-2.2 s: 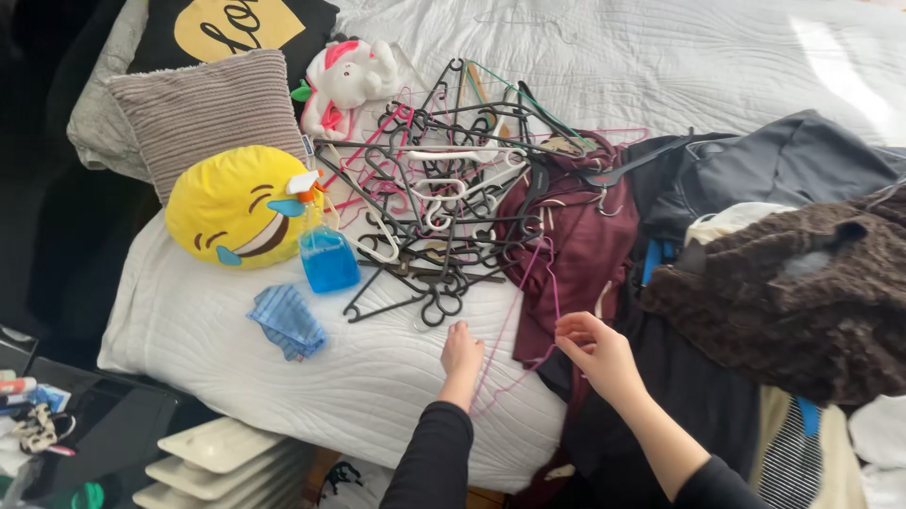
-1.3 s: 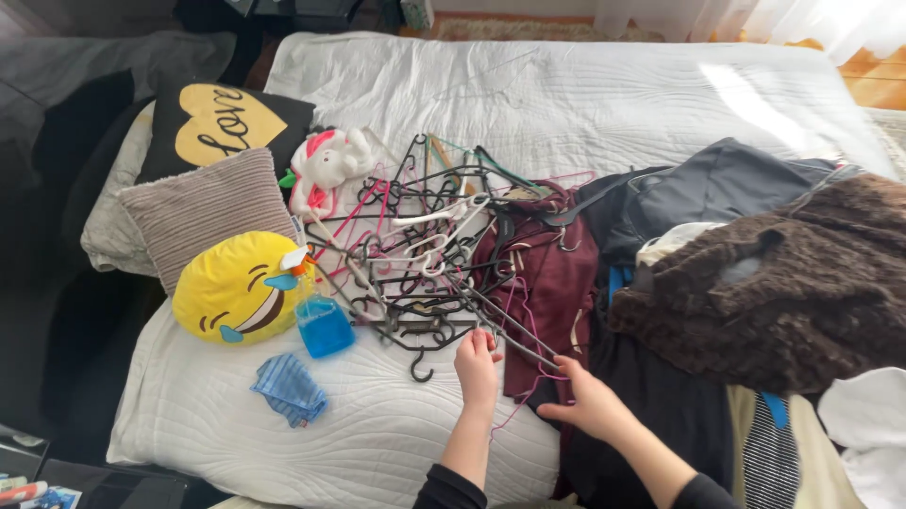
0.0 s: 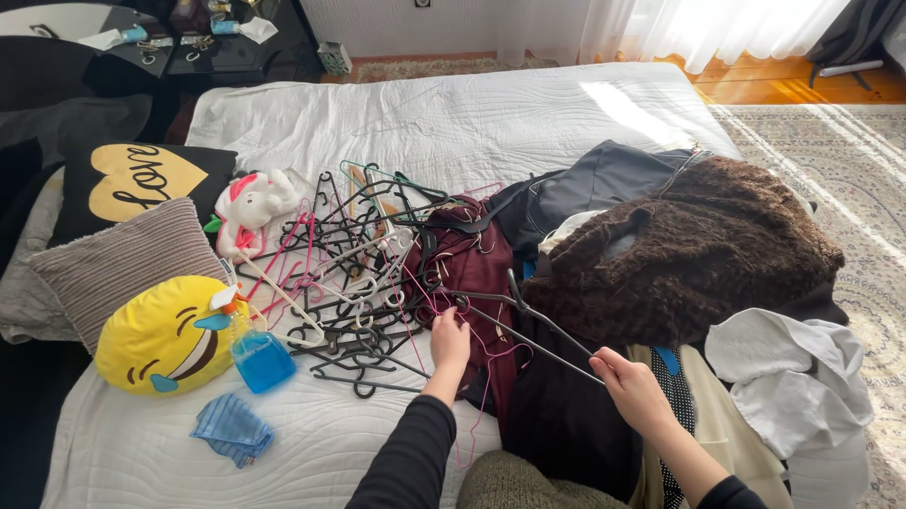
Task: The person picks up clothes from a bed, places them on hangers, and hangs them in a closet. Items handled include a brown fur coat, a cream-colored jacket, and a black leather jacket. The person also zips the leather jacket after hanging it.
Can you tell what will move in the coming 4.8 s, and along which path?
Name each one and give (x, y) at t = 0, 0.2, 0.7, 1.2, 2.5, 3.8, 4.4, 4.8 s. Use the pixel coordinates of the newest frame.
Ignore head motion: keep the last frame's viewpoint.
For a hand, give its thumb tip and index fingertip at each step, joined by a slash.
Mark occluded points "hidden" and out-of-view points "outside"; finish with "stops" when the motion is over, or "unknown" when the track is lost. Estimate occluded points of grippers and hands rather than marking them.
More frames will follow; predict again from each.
brown fur-lined vest: (687, 254) (687, 254) (687, 254) (687, 254) (687, 254) (711, 229) (702, 253) (720, 236)
dark gray plastic hanger: (527, 322) (534, 324) (493, 312) (473, 310) (719, 338) (850, 256) (810, 150) (818, 119)
left hand: (464, 324)/(454, 306) (475, 310)/(473, 313) (449, 306)/(450, 315) (452, 310)/(453, 318) (636, 300)/(649, 326) (669, 121)/(666, 109) (869, 120)/(830, 131) (848, 295)/(767, 178)
right hand: (593, 361)/(600, 380) (593, 358)/(600, 376) (543, 342)/(551, 343) (512, 331)/(519, 339) (741, 354)/(714, 340) (865, 271)/(860, 271) (773, 209)/(796, 170) (800, 147)/(787, 127)

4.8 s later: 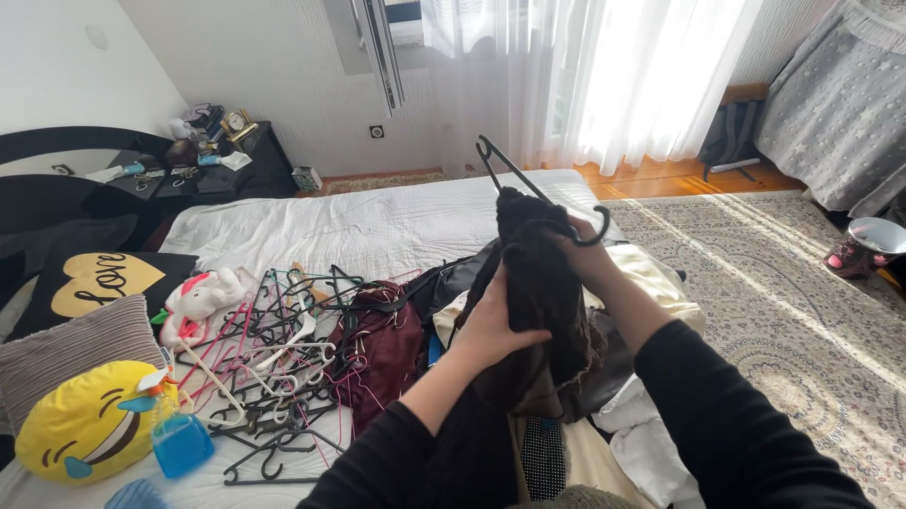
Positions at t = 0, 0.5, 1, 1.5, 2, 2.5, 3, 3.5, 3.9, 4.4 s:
brown fur-lined vest: (541, 304) (496, 282) (502, 266) (521, 308) (480, 254) (490, 259) (462, 319) (464, 327) (498, 334) (490, 351)
dark gray plastic hanger: (545, 212) (589, 254) (580, 211) (568, 190) (596, 210) (604, 221) (534, 312) (547, 290) (542, 292) (562, 307)
left hand: (553, 334)/(506, 254) (386, 214)/(410, 211) (538, 234)/(518, 226) (525, 350)/(516, 315) (378, 201)/(376, 201) (382, 197)/(380, 203) (423, 200)/(418, 205) (433, 238)/(423, 247) (485, 316)/(461, 301) (492, 260)/(466, 267)
right hand: (536, 231)/(532, 219) (581, 222)/(582, 227) (564, 227)/(573, 198) (562, 205)/(558, 191) (585, 208)/(586, 191) (594, 205)/(596, 191) (538, 293)/(547, 311) (552, 264)/(554, 273) (538, 271)/(533, 262) (527, 271)/(532, 265)

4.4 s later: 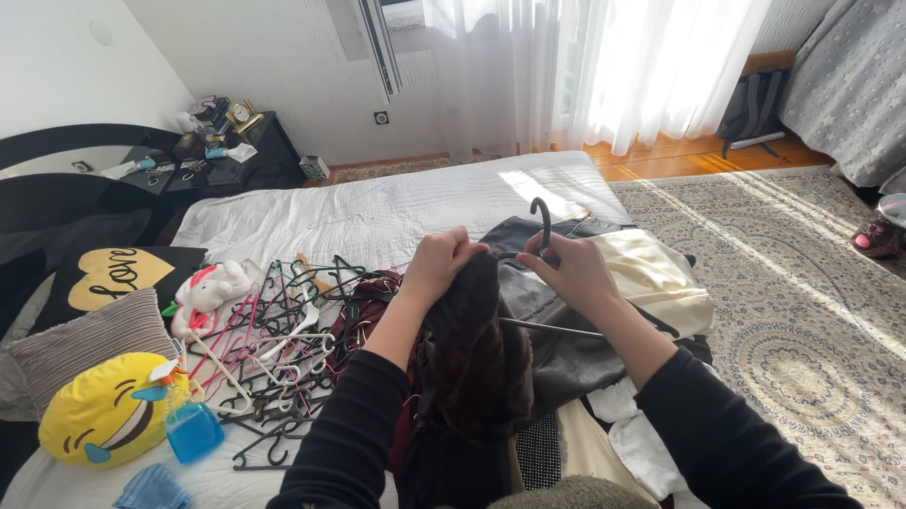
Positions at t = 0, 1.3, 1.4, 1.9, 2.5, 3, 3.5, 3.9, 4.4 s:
brown fur-lined vest: (488, 339) (471, 305) (471, 305) (478, 321) (476, 326) (484, 327) (512, 303) (515, 288) (526, 249)
dark gray plastic hanger: (559, 294) (483, 218) (487, 225) (503, 213) (495, 205) (499, 206) (497, 272) (509, 238) (501, 183)
left hand: (487, 247)/(462, 254) (406, 203)/(410, 234) (416, 214)/(420, 243) (431, 215)/(441, 247) (424, 211)/(443, 243) (426, 213)/(444, 241) (432, 236)/(427, 259) (453, 245)/(434, 222) (446, 196)/(423, 183)
right hand: (522, 258)/(528, 252) (589, 234)/(581, 216) (593, 222)/(573, 204) (526, 279)/(533, 254) (497, 320)/(504, 312) (497, 325)/(496, 299) (578, 272)/(572, 255) (607, 215)/(610, 195) (670, 146)/(665, 152)

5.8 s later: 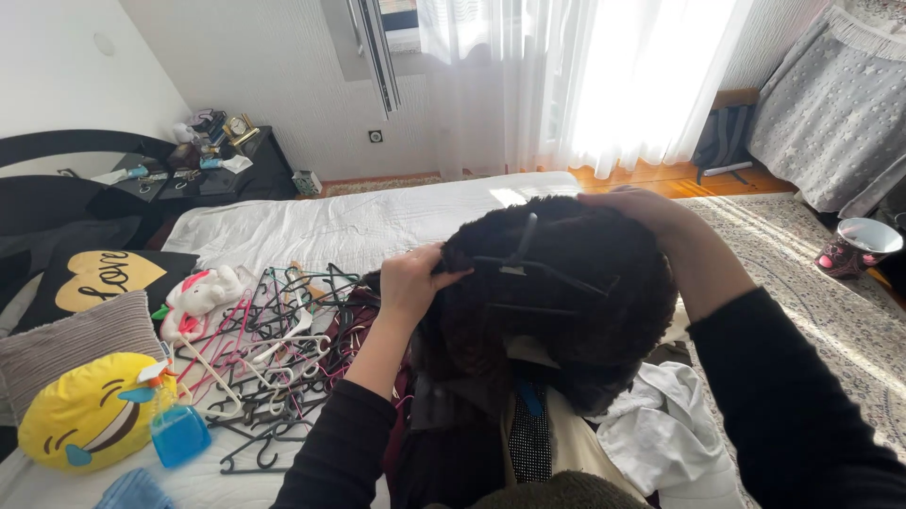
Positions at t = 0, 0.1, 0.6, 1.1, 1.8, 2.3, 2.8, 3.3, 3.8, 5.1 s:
brown fur-lined vest: (538, 304) (527, 320) (474, 311) (231, 440) outside outside outside hidden hidden hidden
dark gray plastic hanger: (524, 280) (510, 278) (417, 243) outside outside hidden hidden hidden hidden hidden
left hand: (471, 272)/(448, 257) (461, 270)/(435, 262) (368, 249)/(325, 267) outside unknown
right hand: (573, 201)/(591, 208) (560, 228)/(577, 240) (479, 224)/(487, 204) (101, 290)/(148, 218) outside outside unknown

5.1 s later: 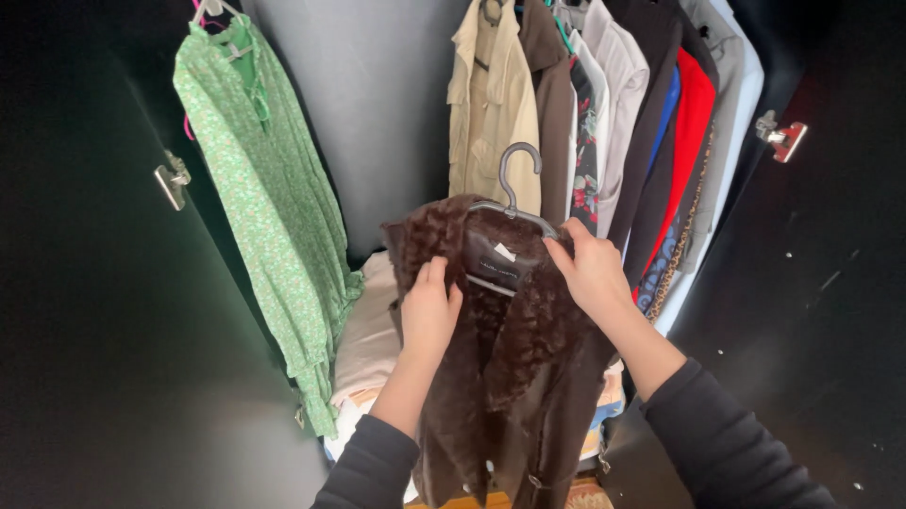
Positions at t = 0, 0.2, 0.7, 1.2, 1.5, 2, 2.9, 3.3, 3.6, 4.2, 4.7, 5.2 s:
brown fur-lined vest: (498, 353) (505, 353) (467, 209) (457, 176) (467, 147) (516, 145) (516, 145) (516, 145) (516, 145) (516, 145) hidden hidden
dark gray plastic hanger: (507, 233) (493, 230) (483, 31) (479, 33) outside (547, 8) (547, 8) (547, 8) (547, 8) hidden hidden hidden
left hand: (452, 286)/(444, 265) (477, 332)/(445, 298) (443, 245)/(428, 211) (437, 179)/(437, 191) (452, 211)/(456, 186) (435, 244)/(432, 243) (532, 99)/(509, 70) (528, 172)/(508, 131) (508, 304)/(511, 271) (558, 346)/(563, 344) outside outside
right hand: (547, 242)/(560, 244) (521, 243)/(527, 247) (481, 39)/(485, 47) (469, 40)/(485, 48) (484, 3)/(487, 17) (459, 147)/(449, 105) (549, 159)/(563, 124) (543, 202)/(558, 180) (532, 296)/(547, 258) (573, 338)/(582, 333) outside unknown

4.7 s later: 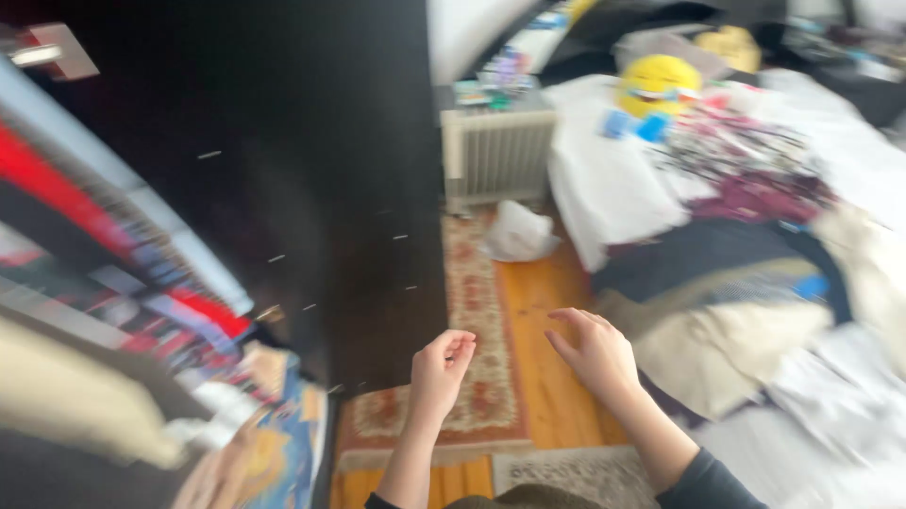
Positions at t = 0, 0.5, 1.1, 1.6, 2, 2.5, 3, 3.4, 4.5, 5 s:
white plastic hanger: hidden hidden (740, 145) (740, 145) (740, 145) (741, 137) (725, 159) (730, 133) (868, 152) (873, 216)
left hand: (471, 342)/(476, 343) (657, 331)/(661, 332) (712, 235)/(715, 238) (730, 193)/(734, 194) (712, 172)/(717, 173) (696, 133)/(701, 134) (670, 144)/(673, 146) (698, 123)/(702, 127) (864, 185)/(863, 195) (854, 268)/(841, 276)
right hand: (550, 333)/(553, 321) (783, 372)/(789, 362) (786, 281)/(800, 275) (796, 226)/(807, 220) (769, 178)/(775, 172) (729, 170)/(729, 170) (724, 195)/(724, 199) (722, 161)/(734, 172) (846, 210)/(820, 228) (875, 234)/(868, 236)

